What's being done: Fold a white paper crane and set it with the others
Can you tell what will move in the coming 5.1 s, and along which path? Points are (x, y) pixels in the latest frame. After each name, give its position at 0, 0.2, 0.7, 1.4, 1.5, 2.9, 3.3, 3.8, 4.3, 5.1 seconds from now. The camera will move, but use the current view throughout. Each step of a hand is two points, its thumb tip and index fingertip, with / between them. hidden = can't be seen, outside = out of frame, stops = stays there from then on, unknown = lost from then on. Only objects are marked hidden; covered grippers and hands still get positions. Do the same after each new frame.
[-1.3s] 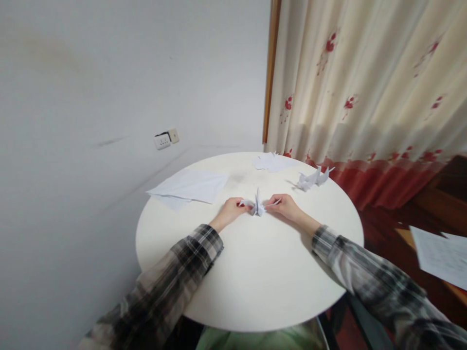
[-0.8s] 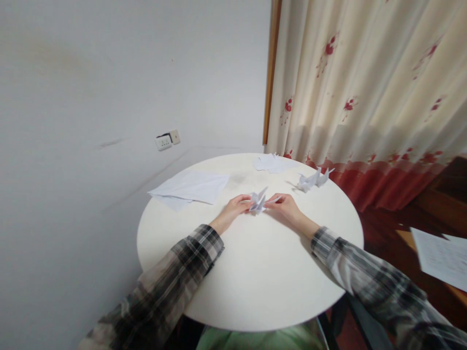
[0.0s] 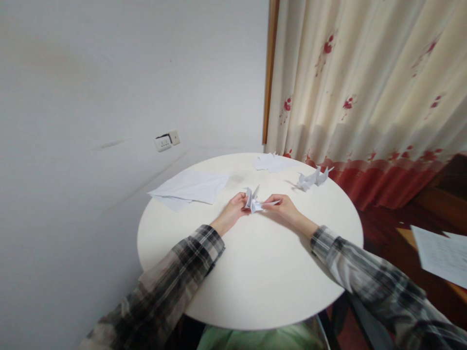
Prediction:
white paper crane: (253, 203) (252, 202) (255, 204) (261, 204) (261, 204) (262, 206) (261, 207) (261, 206) (258, 205) (251, 200)
right hand: (263, 206)/(264, 207) (263, 208)/(264, 209) (272, 192)/(268, 195) (271, 195)/(269, 193) (272, 195)/(269, 194) (267, 206)/(269, 212) (267, 210)/(276, 220) (267, 211)/(280, 217) (265, 207)/(272, 215) (265, 205)/(259, 202)

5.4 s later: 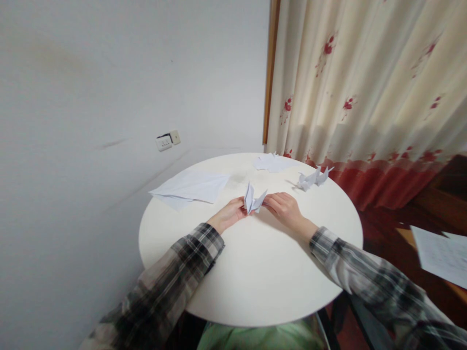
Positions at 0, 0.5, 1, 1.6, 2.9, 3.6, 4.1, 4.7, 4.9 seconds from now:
right hand: (264, 205)/(262, 206) (267, 201)/(265, 206) (268, 208)/(266, 206) (267, 206)/(266, 204) (262, 201)/(262, 196) (267, 196)/(268, 198) (266, 198)/(268, 198) (269, 194)/(266, 205) (268, 198)/(264, 204)

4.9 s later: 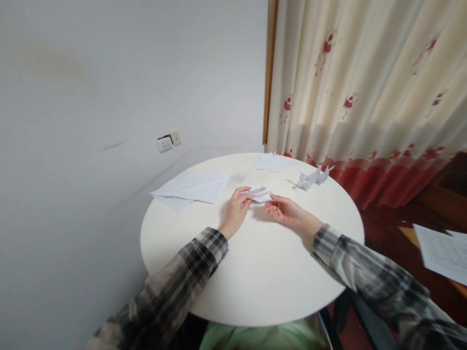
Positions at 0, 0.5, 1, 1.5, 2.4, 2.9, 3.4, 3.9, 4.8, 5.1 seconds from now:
white paper crane: (260, 196) (260, 194) (260, 199) (260, 199) (260, 204) (260, 208) (261, 207) (260, 199) stops
left hand: (250, 200)/(256, 199) (254, 200)/(258, 199) (258, 199)/(259, 199) (258, 204)/(262, 203) (261, 205)/(261, 206) (261, 215)/(262, 214) (260, 209)/(261, 212) (258, 206)/(260, 205) (256, 212)/(260, 210) (255, 212)/(260, 209)
right hand: (269, 198)/(266, 203) (267, 200)/(266, 201) (265, 201)/(262, 201) (263, 202)/(262, 205) (271, 204)/(263, 206) (271, 211)/(266, 212) (273, 209)/(267, 210) (268, 203)/(267, 203) (271, 207)/(269, 212) (271, 207)/(269, 211)

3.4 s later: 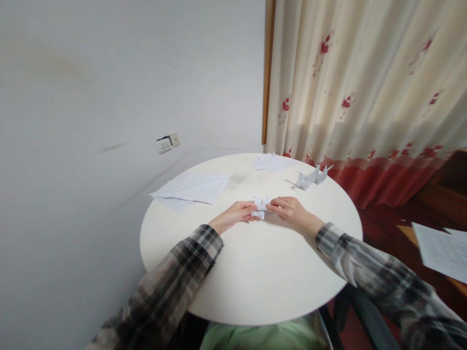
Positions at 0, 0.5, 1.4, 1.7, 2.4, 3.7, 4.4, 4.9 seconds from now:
left hand: (259, 209)/(261, 212) (258, 206)/(259, 206) (255, 212)/(259, 210) (255, 212)/(259, 210) (251, 211)/(253, 202) (254, 211)/(254, 211) (257, 203)/(255, 202) (256, 203)/(252, 202)
right hand: (272, 209)/(266, 210) (268, 203)/(266, 203) (270, 207)/(269, 212) (270, 207)/(268, 211) (269, 203)/(270, 204) (269, 206)/(269, 206) (267, 203)/(267, 200) (267, 202)/(270, 200)

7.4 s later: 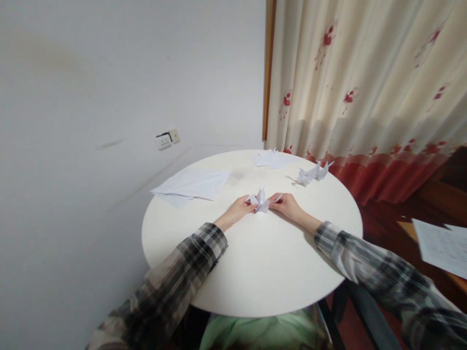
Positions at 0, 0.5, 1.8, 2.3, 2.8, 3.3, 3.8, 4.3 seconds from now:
right hand: (267, 204)/(268, 205) (269, 197)/(271, 198) (274, 194)/(275, 198) (275, 193)/(274, 194) (277, 191)/(277, 193) (281, 184)/(281, 185) (276, 200)/(268, 198) (278, 195)/(274, 197)

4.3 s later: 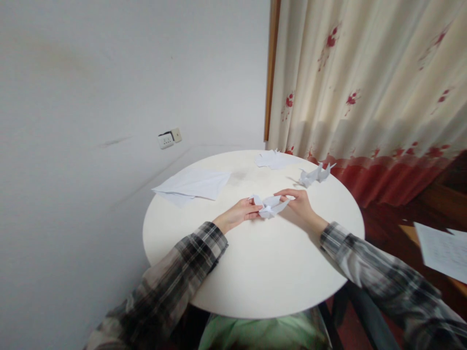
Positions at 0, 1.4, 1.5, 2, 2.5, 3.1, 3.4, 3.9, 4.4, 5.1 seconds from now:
white paper crane: (270, 207) (268, 207) (266, 204) (261, 199) (262, 198) (263, 199) (263, 199) (267, 209) stops
left hand: (265, 208)/(265, 203) (265, 206)/(261, 203) (263, 202)/(259, 201) (259, 199)/(253, 199) (258, 200)/(257, 197) (260, 202)/(258, 201) (260, 202)/(258, 201) (264, 212)/(264, 209) (262, 203)/(259, 200) (262, 203)/(258, 200)
right hand: (280, 196)/(275, 198) (278, 203)/(290, 206) (278, 198)/(289, 204) (271, 205)/(266, 208) (268, 204)/(266, 204) (275, 205)/(267, 207) (278, 202)/(268, 203) (278, 198)/(271, 195) (277, 199)/(277, 203) (278, 201)/(290, 203)

